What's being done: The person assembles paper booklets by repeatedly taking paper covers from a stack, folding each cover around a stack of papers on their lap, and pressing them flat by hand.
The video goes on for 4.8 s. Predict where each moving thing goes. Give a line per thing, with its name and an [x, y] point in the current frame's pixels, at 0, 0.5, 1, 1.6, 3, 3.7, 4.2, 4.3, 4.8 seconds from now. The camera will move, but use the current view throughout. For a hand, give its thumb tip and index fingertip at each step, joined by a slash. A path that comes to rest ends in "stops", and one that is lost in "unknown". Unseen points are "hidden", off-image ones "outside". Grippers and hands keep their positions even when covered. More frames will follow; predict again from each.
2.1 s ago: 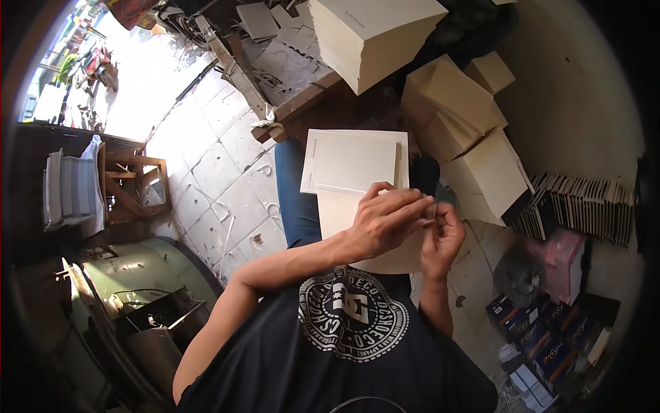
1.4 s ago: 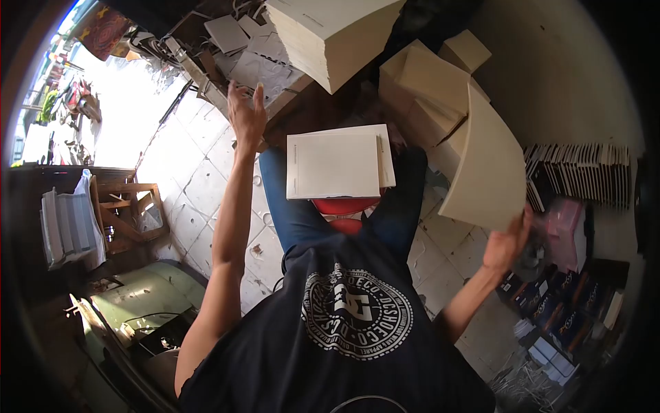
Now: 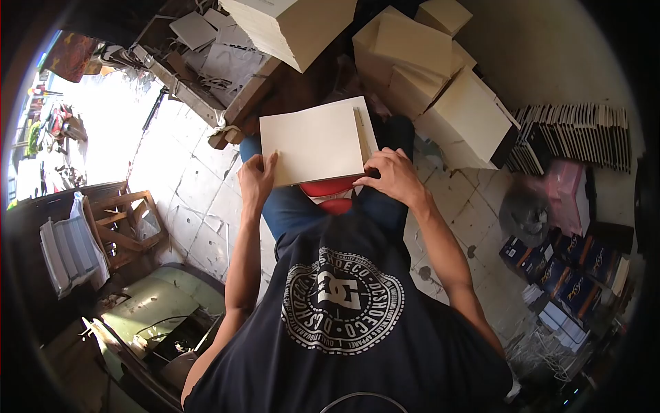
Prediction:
cream paper booklet: hidden hidden hidden hidden hidden hidden [313, 147] [323, 153] [330, 145]
left hand: [275, 154]/[264, 172] [274, 157]/[266, 171] [272, 192]/[264, 186] [270, 188]/[267, 187] [271, 186]/[265, 188] [271, 175]/[273, 199] [256, 186]/[280, 196] [235, 185]/[260, 182] [307, 186]/[312, 206]
right hand: [356, 180]/[370, 173] [356, 175]/[367, 172] [356, 175]/[367, 171] [358, 177]/[365, 172] [354, 176]/[365, 173] [320, 211]/[317, 173] [333, 154]/[326, 140] [349, 136]/[350, 108] [342, 172]/[326, 156]

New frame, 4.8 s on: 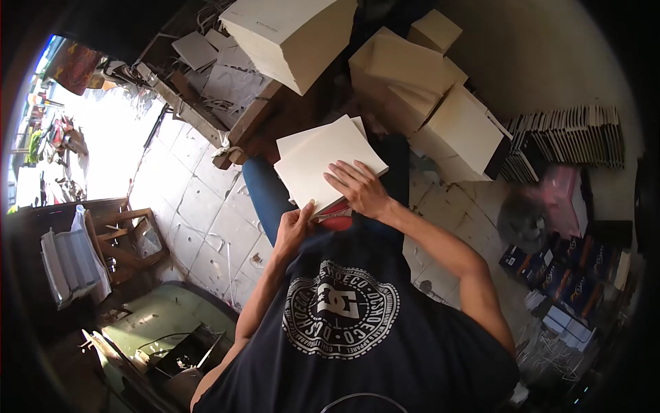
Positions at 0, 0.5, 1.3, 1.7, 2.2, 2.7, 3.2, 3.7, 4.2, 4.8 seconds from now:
cream paper sheet: hidden [473, 134] [468, 130] [402, 216] [323, 226] [460, 146] [345, 143] [327, 156] stops
cream paper booklet: [330, 165] [419, 29] [408, 61] stops
left hand: [309, 204]/[314, 224] [282, 191]/[291, 197] [315, 178]/[313, 179] [427, 201]/[438, 181] [361, 191]/[361, 177] [211, 91]/[197, 87] [292, 208]/[288, 206] [291, 203]/[287, 199] [288, 200]/[285, 197] [292, 195]/[290, 201]
right hand: [342, 190]/[327, 175] [442, 53]/[440, 31] [495, 139]/[509, 142] [449, 194]/[449, 188] [360, 186]/[357, 182] [516, 220]/[516, 202] [383, 161]/[381, 161] [365, 167]/[364, 167] [363, 165]/[364, 164] [363, 164]/[374, 167]

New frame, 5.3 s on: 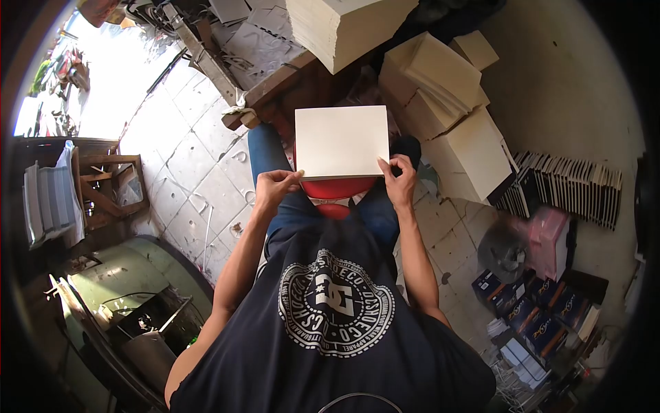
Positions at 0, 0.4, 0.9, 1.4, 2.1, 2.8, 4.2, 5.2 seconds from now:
cream paper sheet: hidden hidden hidden [484, 153] [485, 153] [338, 212] [340, 135] [343, 139]
cream paper booklet: hidden hidden hidden [336, 123] [334, 139] [334, 139] hidden hidden
left hand: [300, 172]/[298, 178] [300, 172]/[297, 179] [301, 172]/[299, 178] [296, 147]/[296, 148] [275, 147]/[261, 136] [391, 192]/[399, 174] [300, 149]/[285, 168] [303, 150]/[289, 169]
right hand: [380, 160]/[390, 167] [379, 163]/[396, 149] [364, 192]/[379, 166] [347, 166]/[339, 167] [507, 175]/[517, 179] [402, 190]/[397, 181] [377, 151]/[387, 153] [375, 154]/[385, 158]

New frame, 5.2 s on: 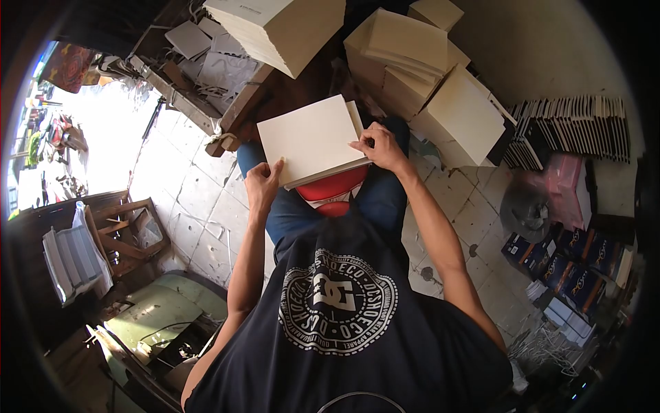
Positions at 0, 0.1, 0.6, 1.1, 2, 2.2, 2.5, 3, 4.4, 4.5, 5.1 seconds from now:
left hand: [280, 159]/[273, 181] [281, 160]/[273, 180] [281, 162]/[272, 180] [278, 185]/[268, 184] [277, 187]/[275, 187] [278, 186]/[275, 185] [277, 186]/[276, 186] [277, 185]/[276, 186] [284, 188]/[273, 185] [282, 186]/[274, 185] [283, 178]/[283, 190]
right hand: [351, 145]/[364, 146] [354, 147]/[369, 146] [359, 161]/[367, 154] [358, 158]/[368, 153] [358, 160]/[368, 154] [358, 160]/[368, 154] [358, 159]/[367, 154] [359, 158]/[364, 152] [309, 196]/[305, 166] [302, 200]/[294, 171] [309, 201]/[310, 166]

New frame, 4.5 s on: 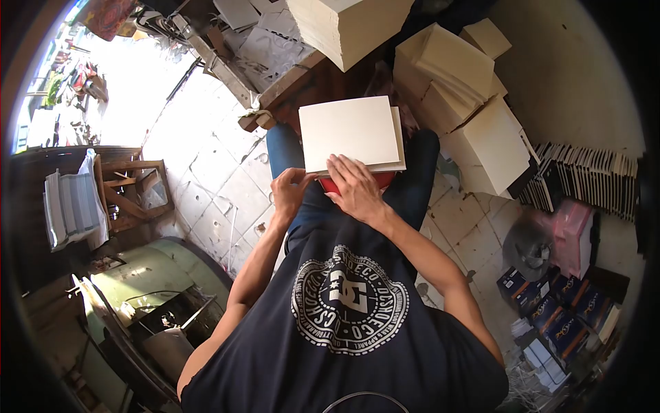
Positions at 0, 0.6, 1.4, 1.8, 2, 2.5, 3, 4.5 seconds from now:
cream paper sheet: hidden hidden hidden [511, 146] [511, 146] [510, 155] [365, 192] [357, 139]
cream paper booklet: hidden hidden [401, 98] [459, 61] stops
left hand: [313, 174]/[304, 172] [315, 166]/[312, 179] [301, 160]/[307, 157] [311, 164]/[305, 156] [311, 173]/[307, 166] [387, 157]/[385, 140] [411, 176]/[414, 154] [313, 180]/[310, 173]
right hand: [331, 193]/[330, 162] [337, 195]/[345, 161] [450, 114]/[444, 78] [449, 78]/[455, 55] [486, 119]/[513, 113] [537, 170]/[540, 172] [423, 171]/[419, 160] [399, 154]/[400, 155]

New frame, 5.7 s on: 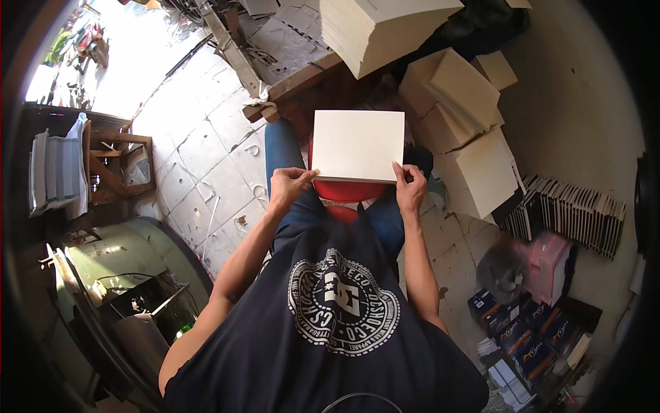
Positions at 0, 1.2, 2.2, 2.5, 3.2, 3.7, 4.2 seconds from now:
cream paper sheet: hidden hidden [499, 173] [492, 171] [385, 213] [407, 187] [414, 142]
left hand: [315, 171]/[310, 176] [313, 171]/[310, 177] [312, 151]/[305, 151] [290, 153]/[285, 149] [423, 208]/[439, 192] [369, 126]/[375, 121] [319, 114]/[352, 131]
right hand: [396, 164]/[401, 171] [354, 201]/[369, 170] [466, 184]/[478, 181] [501, 184]/[519, 195] [440, 214]/[441, 201] [456, 216]/[454, 216] [449, 184]/[452, 173]

